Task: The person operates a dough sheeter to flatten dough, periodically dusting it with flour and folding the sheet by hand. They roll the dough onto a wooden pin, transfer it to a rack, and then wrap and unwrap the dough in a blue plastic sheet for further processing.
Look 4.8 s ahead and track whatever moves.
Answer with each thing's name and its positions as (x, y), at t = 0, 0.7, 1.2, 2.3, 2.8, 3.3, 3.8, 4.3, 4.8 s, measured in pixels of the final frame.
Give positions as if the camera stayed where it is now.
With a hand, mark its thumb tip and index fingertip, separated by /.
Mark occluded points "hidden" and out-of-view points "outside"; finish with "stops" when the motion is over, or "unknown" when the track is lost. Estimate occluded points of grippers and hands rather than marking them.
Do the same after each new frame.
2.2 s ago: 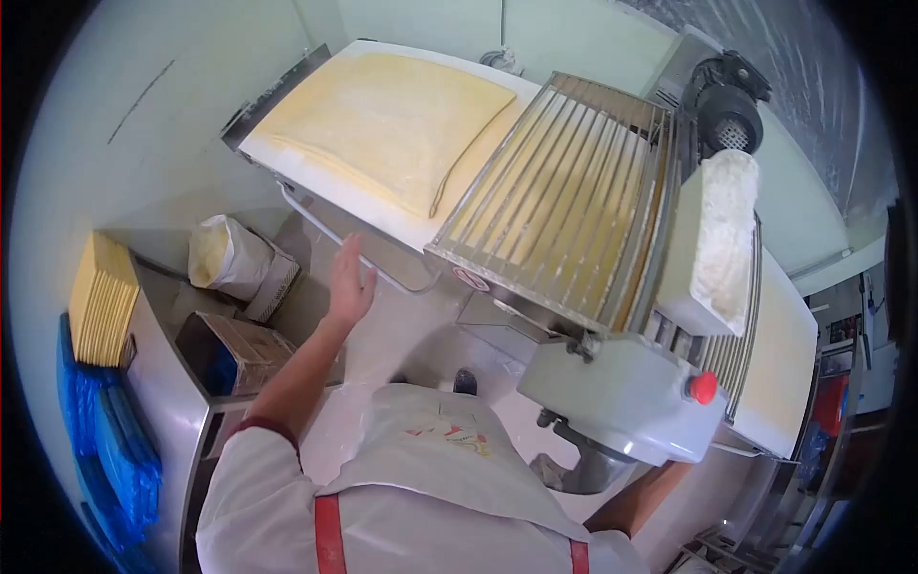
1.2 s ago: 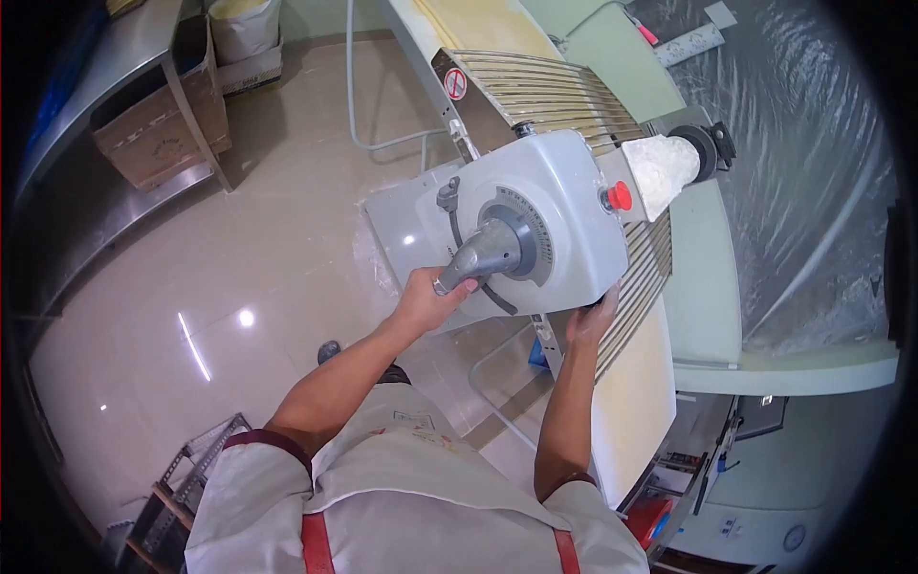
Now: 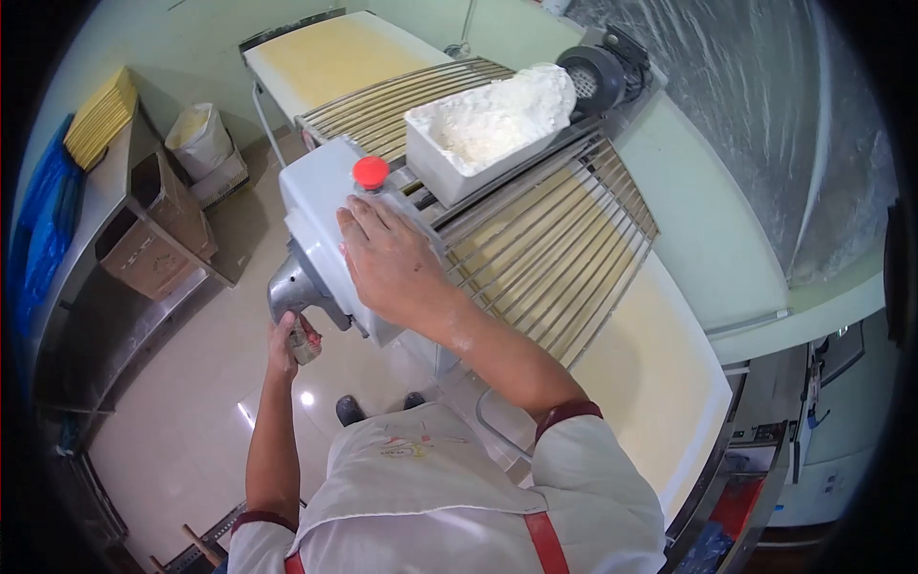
gray sheeter adjustment handle: (291, 291) (318, 287) (322, 285) (266, 293) (283, 288) (299, 284) (317, 286) (317, 287) (293, 283)
left hand: (289, 312)/(305, 325) (293, 318)/(307, 336) (295, 320)/(295, 317) (257, 293)/(270, 289) (277, 296)/(286, 297) (288, 299)/(292, 299) (301, 314)/(295, 309) (300, 315)/(290, 304) (269, 291)/(262, 256)
right hand: (349, 253)/(346, 214) (285, 163)/(319, 164) (273, 150)/(307, 149) (581, 338)/(597, 312) (611, 345)/(618, 331) (454, 260)/(440, 255) (458, 251)/(436, 240) (459, 132)/(465, 127) (478, 81)/(469, 92)

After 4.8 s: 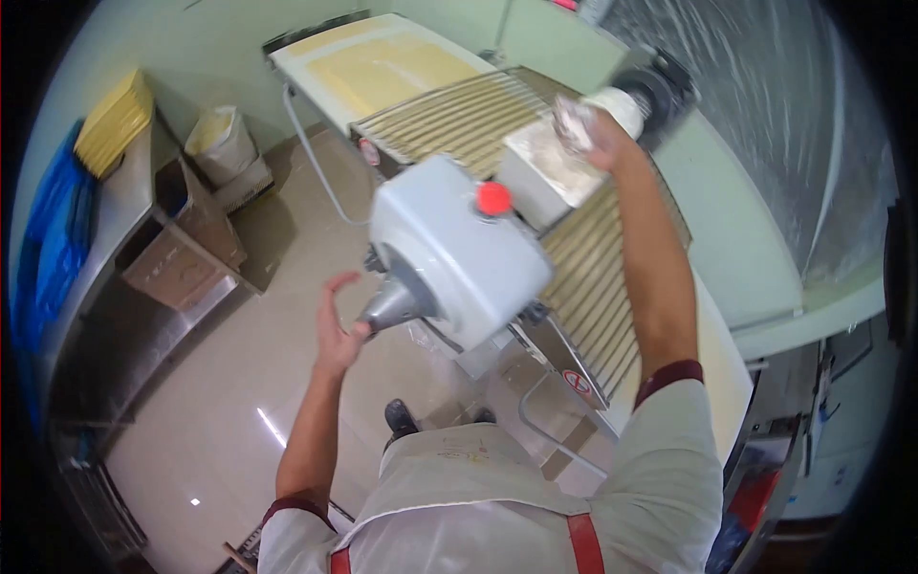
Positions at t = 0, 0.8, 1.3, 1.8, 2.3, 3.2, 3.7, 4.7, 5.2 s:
yellow dough sheet: (423, 108) (423, 108) (423, 108) (423, 108) (423, 108) (423, 108) (703, 411) (679, 388) (669, 362)
gray sheeter adjustment handle: (390, 304) (386, 325) (386, 325) (386, 325) (386, 325) (386, 325) (386, 325) (392, 303) (393, 303)
left hand: (376, 317)/(355, 278) (359, 150)/(366, 129) (368, 147)/(370, 128) (379, 146)/(377, 127) (382, 146)/(378, 128) (399, 157)/(393, 139) (416, 150)/(412, 131) (384, 327)/(372, 322) (383, 328)/(370, 319)
right hand: (567, 108)/(559, 118) (695, 403)/(692, 400) (690, 407)/(684, 402) (691, 405)/(687, 395) (709, 428)/(700, 423) (665, 345)/(673, 331) (698, 407)/(712, 408) (639, 386)/(659, 387) (628, 373)/(642, 362)

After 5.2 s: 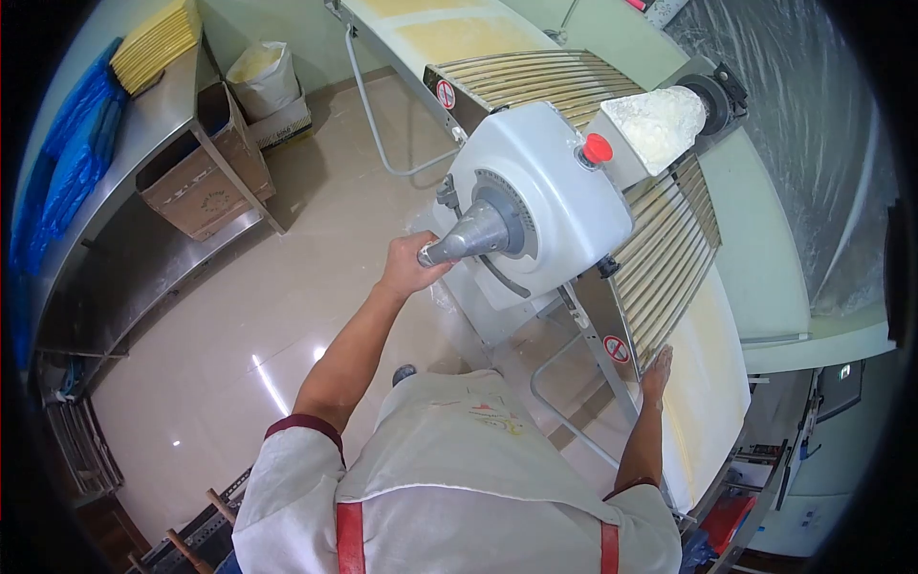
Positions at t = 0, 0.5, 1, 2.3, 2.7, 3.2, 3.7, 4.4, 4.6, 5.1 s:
yellow dough sheet: (688, 337) (688, 337) (705, 357) (663, 296) (654, 265) (641, 245) (456, 41) stops
left hand: (451, 262)/(438, 251) (568, 152)/(546, 108) (522, 97)/(509, 84) (529, 101)/(515, 91) (556, 111)/(539, 101) (568, 116)/(554, 113) (580, 120)/(564, 114) (457, 269)/(443, 256) (453, 264)/(441, 253) (448, 262)/(440, 246)
right hand: (655, 354)/(667, 346) (656, 334)/(673, 323) (682, 338)/(694, 321) (695, 344)/(702, 333) (657, 356)/(656, 338) (641, 291)/(648, 269) (700, 304)/(711, 292) (638, 235)/(613, 228) (641, 234)/(615, 226) (646, 217)/(640, 204)

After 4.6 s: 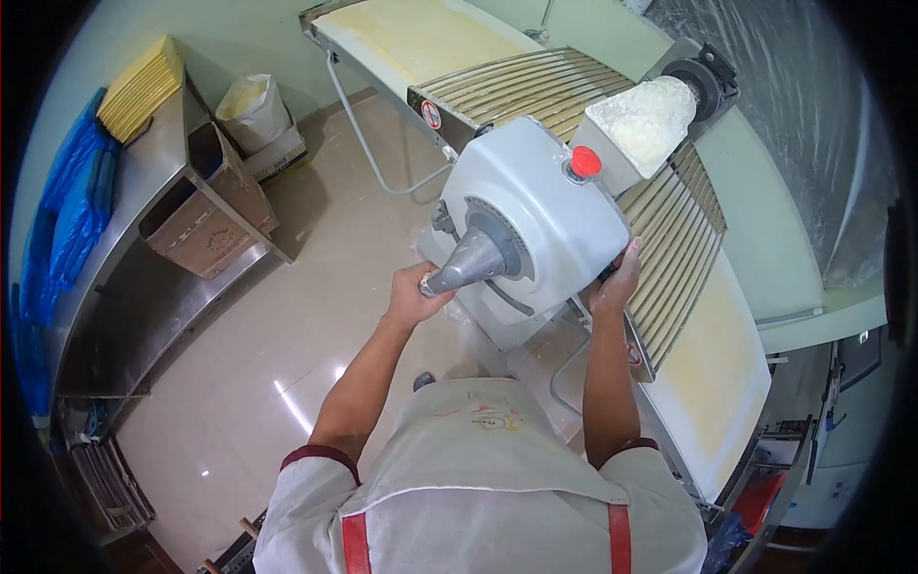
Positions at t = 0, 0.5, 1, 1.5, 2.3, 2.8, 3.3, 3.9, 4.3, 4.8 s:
yellow dough sheet: (438, 50) (438, 50) (438, 50) (438, 50) (429, 58) (438, 62) (451, 54) (474, 81) (490, 88) (725, 339)
gray sheeter adjustment handle: (463, 263) (465, 262) (460, 258) (451, 213) hidden hidden hidden hidden hidden hidden
left hand: (454, 290)/(441, 280) (449, 289)/(439, 274) (438, 298)/(435, 271) (391, 84)/(393, 69) (429, 6)/outside outside (373, 14)/(379, 21) (482, 31)/(482, 38) (498, 32)/(500, 38) (500, 59)/(512, 50)
right hand: (639, 240)/(612, 235) (642, 225)/(635, 211) (630, 153)/(631, 154) (691, 123)/(681, 126) (496, 36)/(502, 41) (502, 27)/(503, 28) (373, 45)/(369, 50) (397, 42)/(409, 51) (410, 59)/(417, 64) (416, 56)/(430, 62)

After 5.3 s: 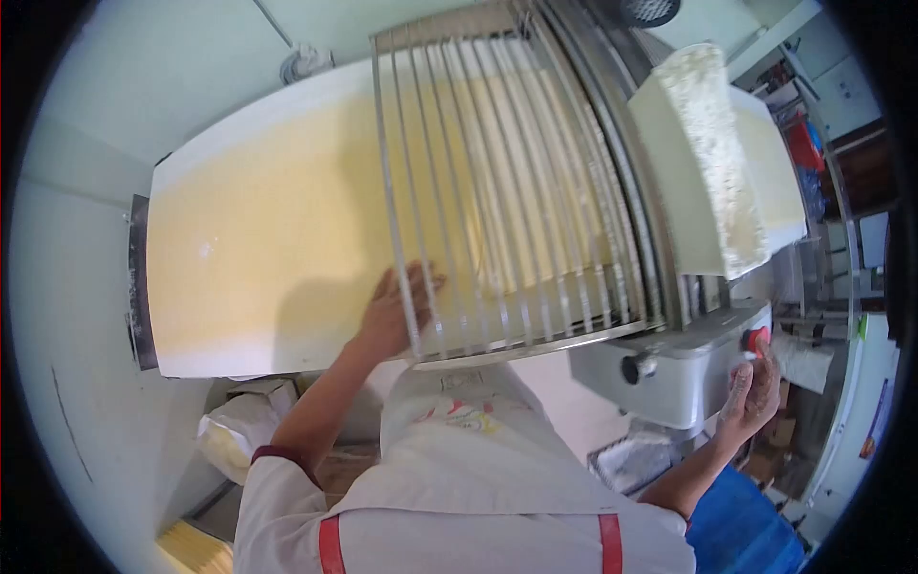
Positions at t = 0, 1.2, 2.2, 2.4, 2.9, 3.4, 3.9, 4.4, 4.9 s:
yellow dough sheet: (531, 187) (531, 187) (531, 187) (531, 187) (531, 187) (531, 187) (531, 187) (686, 169) (685, 171)
left hand: (423, 310)/(431, 279) (661, 420)/(654, 423) (664, 421)/(655, 429) (661, 420)/(651, 429) (664, 422)/(650, 428) (758, 349)/(751, 346) (748, 228)/(745, 228) (771, 209)/(763, 207) (761, 217)/(753, 215)
right hand: (741, 362)/(754, 339) (707, 422)/(694, 416) (654, 421)/(630, 395) (653, 429)/(631, 396) (733, 256)/(713, 236) (808, 151)/(805, 170) (819, 171)/(815, 166) (795, 185)/(789, 179) (793, 218)/(789, 216)

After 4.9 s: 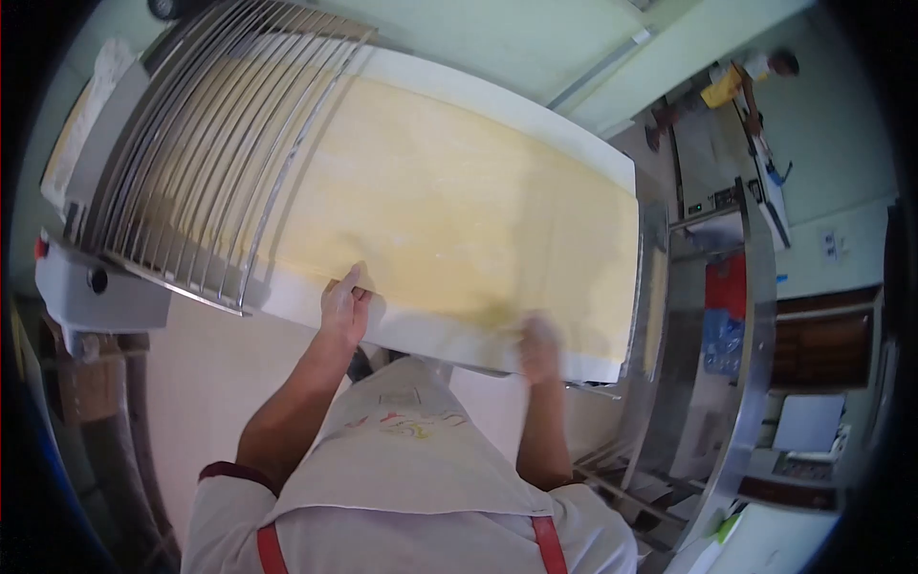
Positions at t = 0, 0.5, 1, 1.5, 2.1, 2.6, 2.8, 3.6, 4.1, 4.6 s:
yellow dough sheet: (438, 215) (409, 199) (435, 190) (438, 192) (420, 189) (370, 172) (338, 161) (279, 151) (218, 144) (166, 166)
left hand: (354, 266)/(354, 260) (353, 263)/(353, 260) (393, 247)/(390, 250) (420, 254)/(410, 254) (436, 259)/(426, 260) (425, 276)/(421, 276) (395, 260)/(385, 262) (300, 250)/(296, 251) (321, 303)/(321, 299) (101, 391)/(102, 384)
right hand: (541, 329)/(532, 323) (506, 156)/(521, 133) (500, 123)/(482, 115) (519, 137)/(495, 122) (540, 149)/(521, 139) (485, 155)/(475, 145) (452, 146)/(444, 137) (393, 90)/(385, 87) (253, 246)/(230, 219) (319, 226)/(312, 206)

